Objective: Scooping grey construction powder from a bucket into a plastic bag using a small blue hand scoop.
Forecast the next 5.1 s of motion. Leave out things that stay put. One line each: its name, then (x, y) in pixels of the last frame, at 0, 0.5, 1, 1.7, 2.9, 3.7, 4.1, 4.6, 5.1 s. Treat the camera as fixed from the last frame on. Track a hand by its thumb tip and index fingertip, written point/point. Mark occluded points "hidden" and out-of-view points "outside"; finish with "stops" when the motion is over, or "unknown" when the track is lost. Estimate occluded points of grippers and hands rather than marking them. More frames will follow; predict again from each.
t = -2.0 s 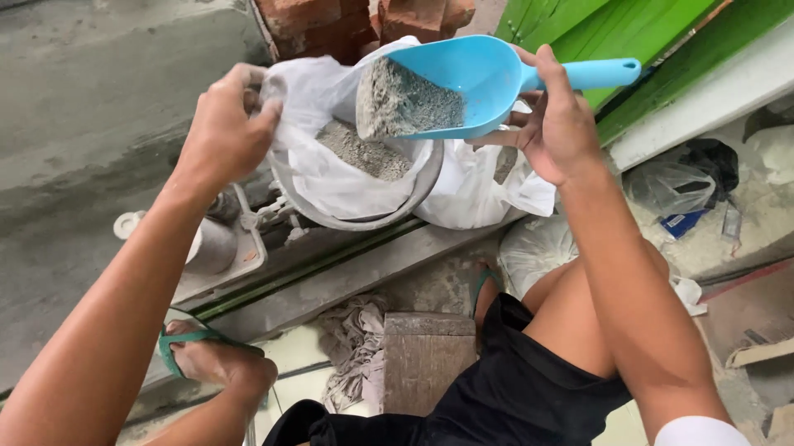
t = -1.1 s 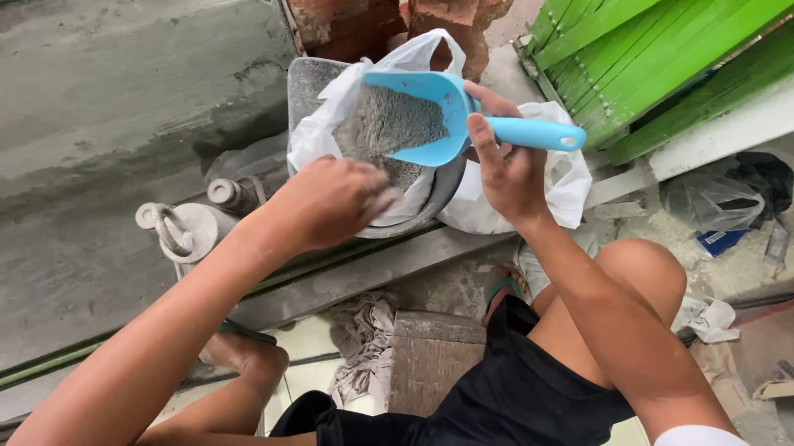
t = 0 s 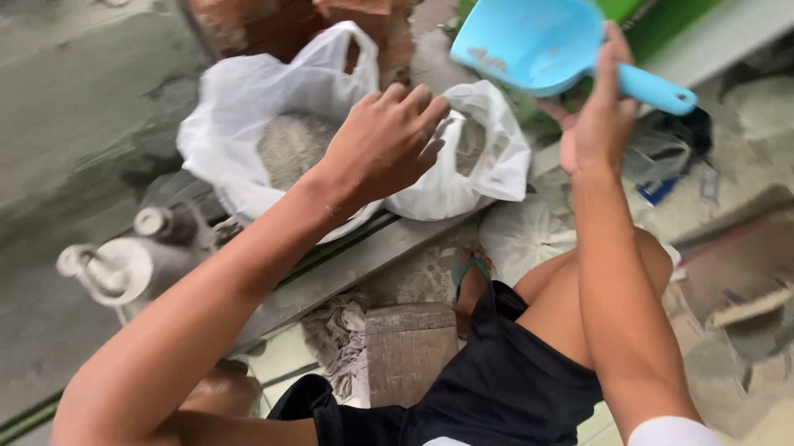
blue plastic hand scoop: (555, 50) (486, 134) (457, 140) (465, 153) (574, 74) (384, 106) (359, 125) (339, 131) (327, 127)
large translucent white plastic bag: (279, 142) (279, 142) (279, 142) (279, 142) (279, 142) (279, 142) (279, 162) (298, 156) (290, 167)
small white plastic bag of powder: (462, 155) (449, 144) (462, 136) (451, 135) (449, 158) stops
left hand: (442, 137)/(435, 117) (450, 171)/(453, 143) (424, 131)/(443, 96) (421, 136)/(444, 95) (385, 114)/(381, 42) (295, 199)/(228, 79) (211, 153)/(187, 109) (313, 74)/(313, 51) (313, 37)/(312, 62)
right hand: (610, 49)/(614, 26) (478, 141)/(483, 118) (448, 147)/(447, 131) (474, 147)/(471, 140) (644, 66)/(594, 77) (419, 76)/(403, 64) (378, 98)/(365, 86) (360, 111)/(347, 90) (348, 109)/(342, 83)

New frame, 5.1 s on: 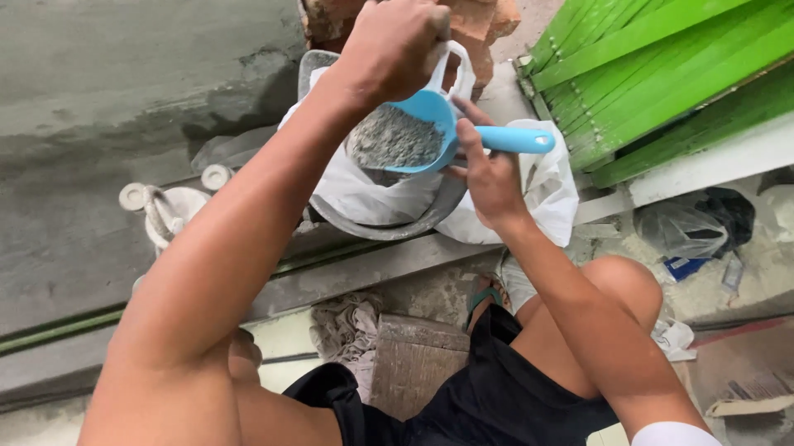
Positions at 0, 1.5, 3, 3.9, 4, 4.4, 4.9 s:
blue plastic hand scoop: (431, 134) (409, 149) (617, 165) (509, 173) (508, 171) (505, 182) (520, 187)
large translucent white plastic bag: (372, 161) (385, 151) (373, 125) stops
small white plastic bag of powder: (521, 186) (521, 186) (521, 186) (540, 164) (539, 163) (526, 168) (520, 175)
left hand: (439, 49)/(431, 71) (440, 77)/(421, 75) (572, 163)/(575, 121) (513, 162)/(526, 156) (512, 162)/(526, 152) (505, 156)/(522, 143) (496, 165)/(520, 146)
right hand: (461, 123)/(454, 97) (401, 182)/(393, 127) (628, 160)/(650, 138) (495, 177)/(502, 157) (493, 173)/(503, 153) (507, 175)/(514, 163) (538, 183)/(539, 175)

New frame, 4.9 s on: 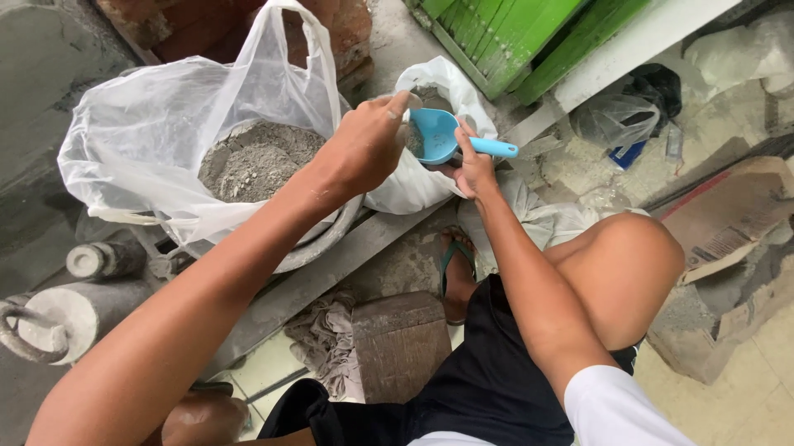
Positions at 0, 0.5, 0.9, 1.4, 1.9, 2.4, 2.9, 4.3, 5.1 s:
blue plastic hand scoop: (443, 136) (483, 125) (525, 83) (425, 5) (346, 108) (294, 129) (295, 148) (243, 174) (277, 201)
large translucent white plastic bag: (211, 142) (211, 142) (211, 142) (211, 142) (232, 172) (221, 171) (258, 157) (204, 179) (255, 153)
small white plastic bag of powder: (422, 139) (426, 152) (419, 162) stops
left hand: (395, 134)/(412, 104) (409, 109)/(403, 99) (385, 36)/(396, 66) outside (148, 174)/(148, 171) (91, 189)/(82, 178) (245, 41)/outside (67, 207)/(86, 147) (258, 64)/outside
right hand: (458, 127)/(459, 116) (519, 119)/(501, 124) (588, 76)/(540, 81) outside (380, 76)/(353, 79) (320, 95)/(303, 68) (307, 123)/(285, 94) (263, 179)/(225, 137) (294, 233)/(250, 190)

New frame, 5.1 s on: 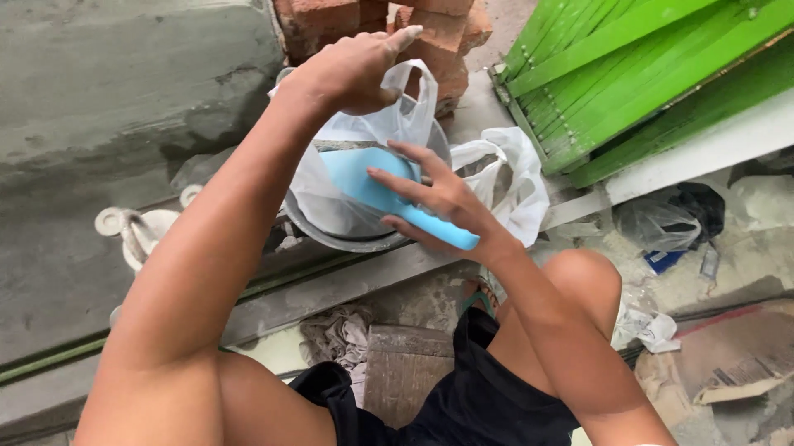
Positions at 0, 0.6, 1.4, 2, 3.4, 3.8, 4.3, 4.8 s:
blue plastic hand scoop: (387, 188) (387, 190) (636, 159) (512, 176) (494, 183) (494, 184) (494, 184) (540, 186)
large translucent white plastic bag: (360, 155) (353, 156) (340, 150) stops
small white plastic bag of powder: (496, 183) (496, 183) (496, 183) (507, 184) (506, 169) (506, 169) (505, 168) (501, 184)
left hand: (396, 90)/(416, 28) (427, 82)/(423, 67) (531, 172)/(546, 139) (468, 170)/(483, 161) (480, 162)/(499, 130) (475, 161)/(498, 131) (475, 158)/(496, 119) (477, 155)/(492, 118)
right hand: (388, 218)/(373, 174) (388, 220)/(371, 176) (668, 172)/(695, 145) (505, 191)/(497, 172) (499, 178)/(499, 164) (500, 177)/(501, 168) (510, 183)/(509, 174) (574, 194)/(558, 192)

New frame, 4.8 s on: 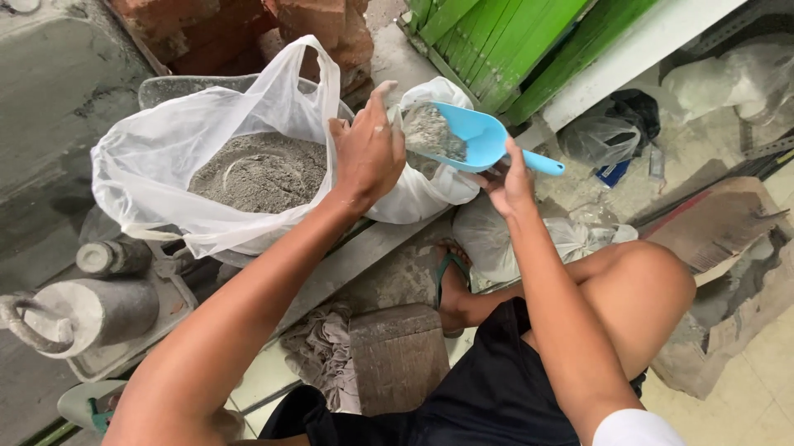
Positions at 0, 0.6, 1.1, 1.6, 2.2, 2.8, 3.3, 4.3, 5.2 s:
blue plastic hand scoop: (474, 139) (532, 101) (402, 76) (338, 140) (270, 155) (262, 177) (281, 161) (262, 144) (325, 120)
large translucent white plastic bag: (230, 167) (230, 167) (230, 167) (244, 177) (214, 185) (256, 175) (257, 180) (224, 188) (234, 189)
left hand: (392, 128)/(395, 84) (363, 52)/(394, 56) (116, 39)/(204, 32) (176, 198)/(184, 199) (82, 125)/(72, 107) (282, 85)/(285, 57) (257, 35)/(242, 45) (134, 98)/(125, 121) (194, 72)/(186, 75)
right hand: (508, 139)/(493, 140) (595, 100)/(562, 99) (473, 59)/(424, 58) (361, 120)/(353, 97) (276, 154)/(253, 106) (256, 207)/(223, 159) (263, 187)/(267, 106) (280, 177)/(237, 139) (341, 142)/(314, 87)

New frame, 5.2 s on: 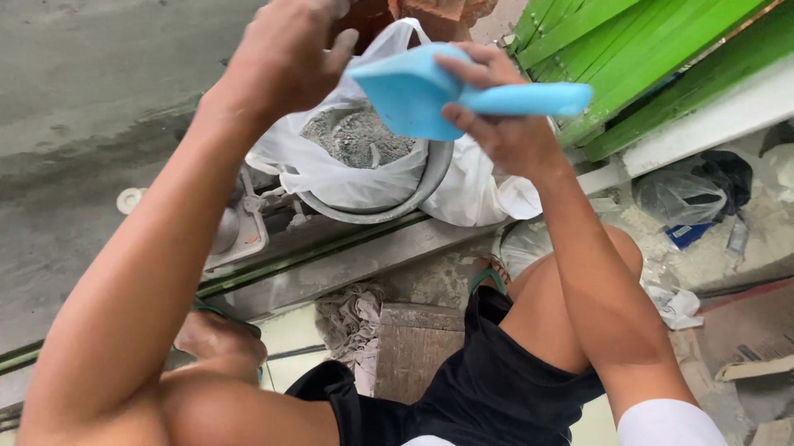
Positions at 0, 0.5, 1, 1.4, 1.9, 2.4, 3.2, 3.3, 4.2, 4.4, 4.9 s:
blue plastic hand scoop: (440, 93) (590, 67) (533, 161) (511, 150) (502, 161) (504, 163) (504, 158) (505, 156) (599, 145) (616, 116) (503, 79)
large translucent white plastic bag: (347, 136) (371, 135) (349, 125) stops
small white plastic bag of powder: (478, 183) (478, 183) (478, 183) (505, 156) (510, 139) (504, 137) (503, 137) (507, 139) (495, 178) stops
left hand: (346, 36)/(337, 39) (397, 65)/(404, 60) unknown
right hand: (448, 113)/(440, 64) (655, 72)/(648, 41) (529, 169)/(529, 141) (517, 145)/(517, 124) (488, 167)/(489, 145) (489, 155)/(495, 145) (509, 153)/(518, 144) (516, 151)/(522, 146) (654, 153)/(627, 157) (685, 126)/(640, 123) (568, 56)/(523, 61)

